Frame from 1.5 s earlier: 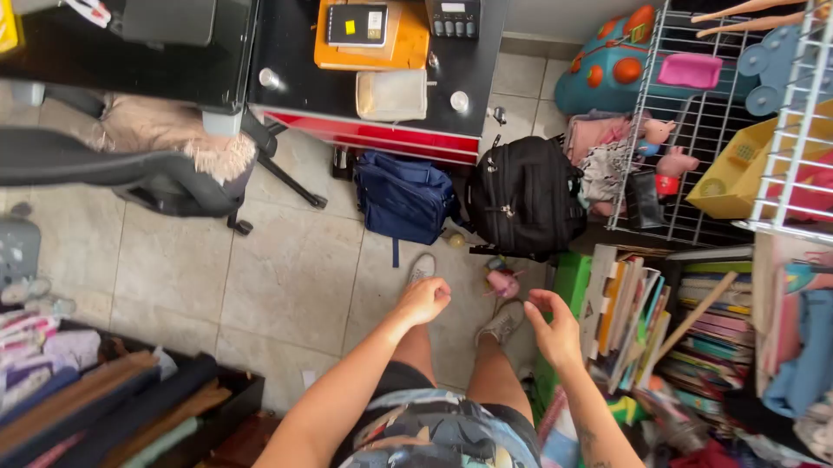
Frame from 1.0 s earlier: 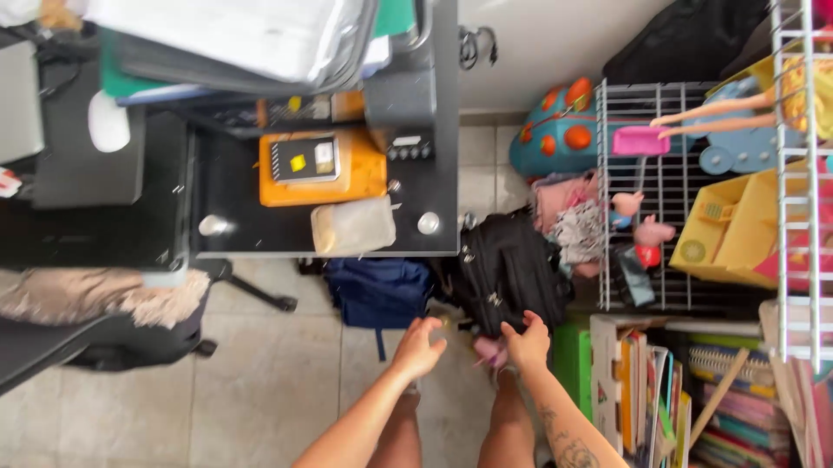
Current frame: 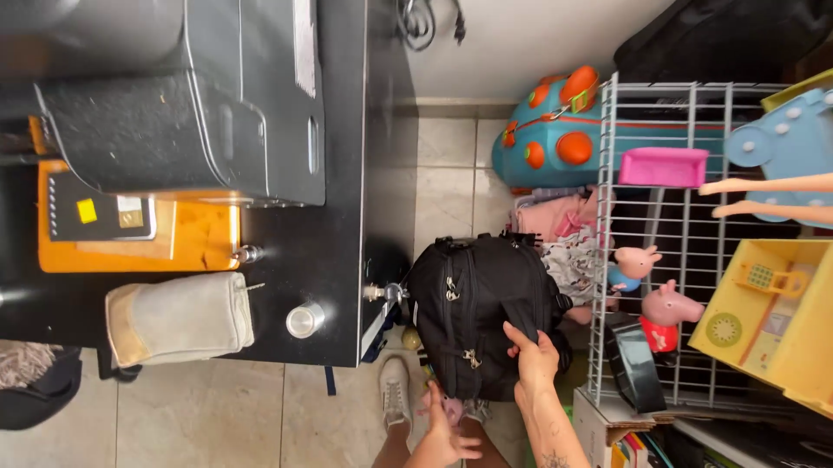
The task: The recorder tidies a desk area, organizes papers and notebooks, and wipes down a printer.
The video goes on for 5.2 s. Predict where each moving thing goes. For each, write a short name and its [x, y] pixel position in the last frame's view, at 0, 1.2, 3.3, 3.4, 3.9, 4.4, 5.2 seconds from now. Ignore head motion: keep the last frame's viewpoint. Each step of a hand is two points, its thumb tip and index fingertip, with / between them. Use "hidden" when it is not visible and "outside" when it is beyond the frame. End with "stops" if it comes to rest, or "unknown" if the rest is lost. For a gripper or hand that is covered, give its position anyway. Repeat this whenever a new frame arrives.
black backpack: [484, 316] [459, 206] [486, 193] [487, 182] [491, 184] [496, 172] [477, 247]
left hand: [431, 384]/[450, 416] [434, 283]/[439, 289] [434, 314]/[418, 294] [432, 313]/[417, 290] [437, 314]/[422, 290] [434, 306]/[417, 263] [414, 308]/[403, 278]
right hand: [506, 329]/[516, 335] [444, 237]/[471, 219] [515, 152]/[521, 153] [503, 148]/[523, 152] [511, 162]/[522, 164] [487, 204]/[518, 184] [531, 432]/[537, 419]

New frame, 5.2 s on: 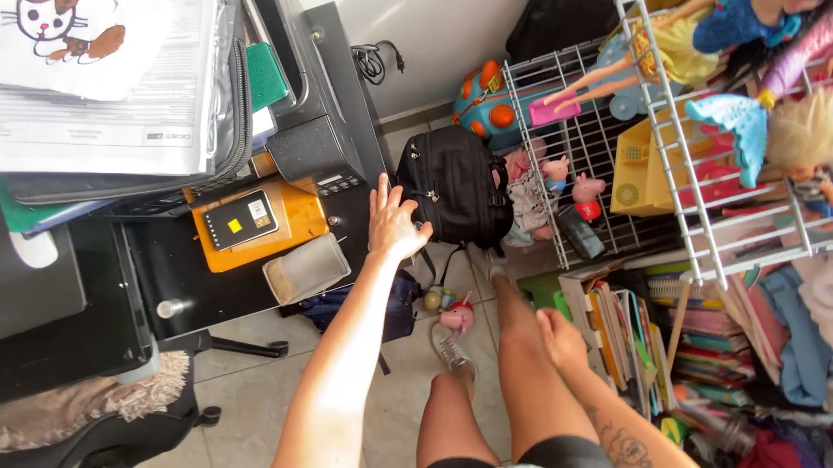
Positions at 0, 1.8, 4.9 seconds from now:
navy blue backpack: [371, 306] [371, 306] [429, 376]
left hand: [426, 223]/[414, 207] [507, 303]/[502, 280] [427, 410]/[419, 403]
right hand: [540, 314]/[544, 311] [493, 318]/[488, 314] [471, 364]/[457, 344]

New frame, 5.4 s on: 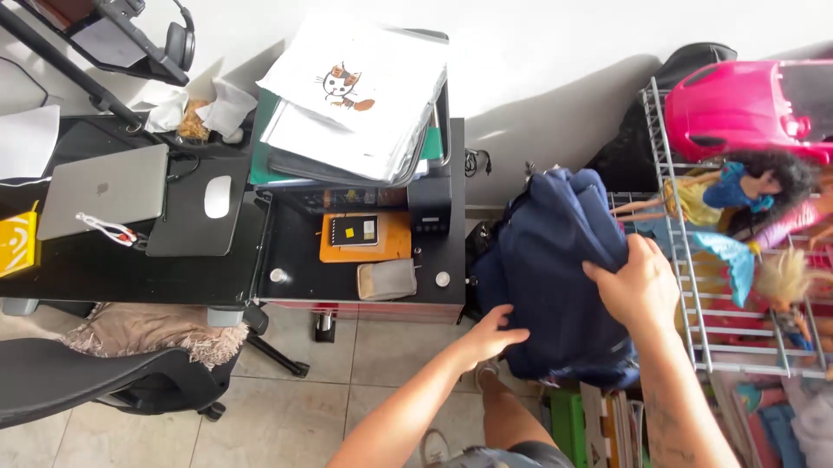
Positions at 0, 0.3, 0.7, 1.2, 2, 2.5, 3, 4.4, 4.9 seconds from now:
navy blue backpack: [560, 273] [529, 201] [524, 144] [545, 150] [586, 121] [596, 152] [582, 151] [562, 157] [562, 168]
left hand: [525, 336]/[507, 308] [546, 274]/[521, 266] [589, 219]/[579, 205] [588, 190]/[567, 172] [547, 118]/[555, 113] [577, 122]/[573, 107] [580, 118]/[582, 104] [538, 176]/[539, 156] [540, 212]/[531, 188]
right hand: [582, 268]/[617, 253] [552, 184]/[577, 168] [553, 148]/[563, 124] [588, 139]/[585, 117] [599, 118]/[636, 91] [610, 186]/[588, 193] [580, 178]/[592, 195] [565, 172]/[603, 162] [582, 171]/[572, 176]

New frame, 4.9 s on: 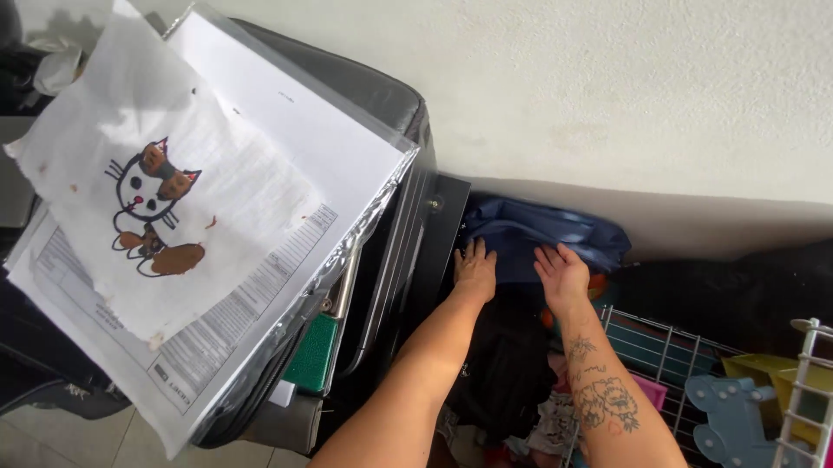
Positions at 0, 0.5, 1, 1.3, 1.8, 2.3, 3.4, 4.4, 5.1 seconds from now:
navy blue backpack: [540, 237] [484, 253] stops
paper with cat drawing: [156, 182] [156, 182] [89, 221] [92, 265] outside outside outside stops
stack of documents in plastic sleeves: [241, 234] [241, 234] [241, 234] [241, 234] [241, 234] [213, 197] [175, 235] [246, 187] [199, 239]
left hand: [490, 290]/[491, 252] [538, 312]/[527, 282] outside [67, 452]/[96, 422] [68, 401]/[103, 393] [66, 412]/[89, 401] outside/[18, 315] [111, 200]/[111, 191] [46, 285]/[49, 274]
right hand: [564, 250]/[555, 243] [539, 249]/[531, 243] [200, 229]/[233, 142] [202, 276]/[246, 227] [40, 463]/[65, 426] [162, 358]/[114, 321] [118, 413]/[80, 391] [162, 328]/[240, 272] [101, 340]/[191, 286]

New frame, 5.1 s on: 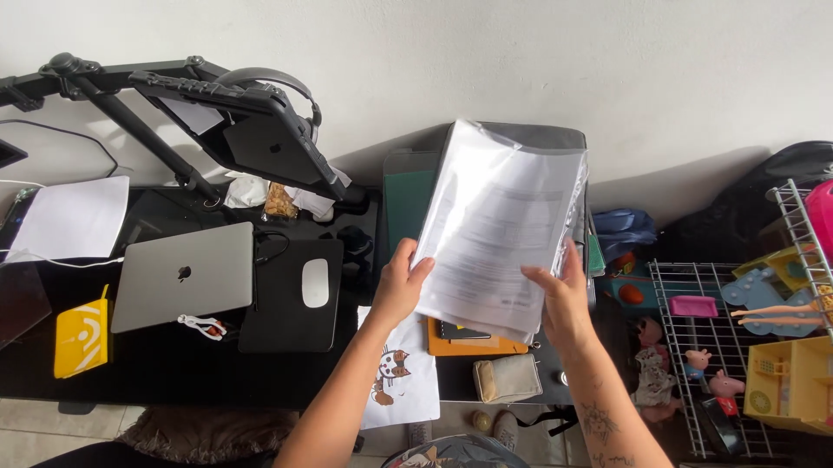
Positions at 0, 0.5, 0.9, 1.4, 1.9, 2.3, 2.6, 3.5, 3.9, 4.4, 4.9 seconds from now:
stack of documents in plastic sleeves: [498, 227] [428, 317] [343, 339] [303, 326] [316, 316] [333, 338] [345, 342] [372, 290] [449, 276] [425, 220] [418, 175]
gray laptop sleeve: [547, 138] [547, 138] [547, 138] [523, 183] [600, 133] [564, 200] [555, 197] stops
green folder: [407, 208] [407, 208] [407, 208] [407, 208] [407, 208] [407, 208] [407, 208] [424, 189] [423, 193] [419, 190] [422, 183]
left hand: [428, 263]/[419, 259] [337, 394]/[383, 360] [327, 394]/[334, 386] [281, 375]/[283, 365] [303, 361]/[297, 354] [291, 388]/[296, 374] [298, 383]/[303, 370] [317, 317]/[322, 302] [396, 255]/[399, 241] [409, 208]/[407, 205] [412, 196]/[410, 196]
right hand: [527, 269]/[552, 237] [451, 363]/[469, 325] [422, 365]/[423, 322] [539, 257]/[527, 233] [630, 164]/[637, 150] [499, 220]/[487, 190] [449, 265]/[419, 240] [440, 264]/[424, 250] [432, 251]/[414, 240] [430, 263]/[410, 248] [422, 271]/[405, 255]

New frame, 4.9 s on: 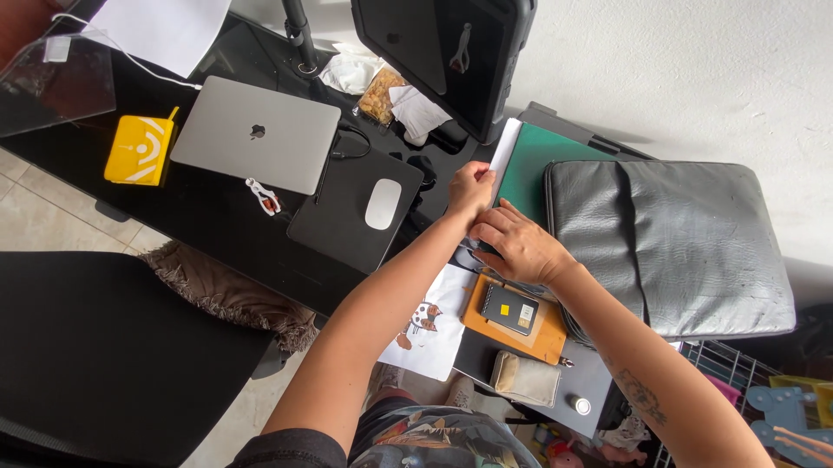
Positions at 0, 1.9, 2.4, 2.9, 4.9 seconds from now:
left hand: [493, 170]/[488, 168] [402, 415]/[401, 413] outside outside outside

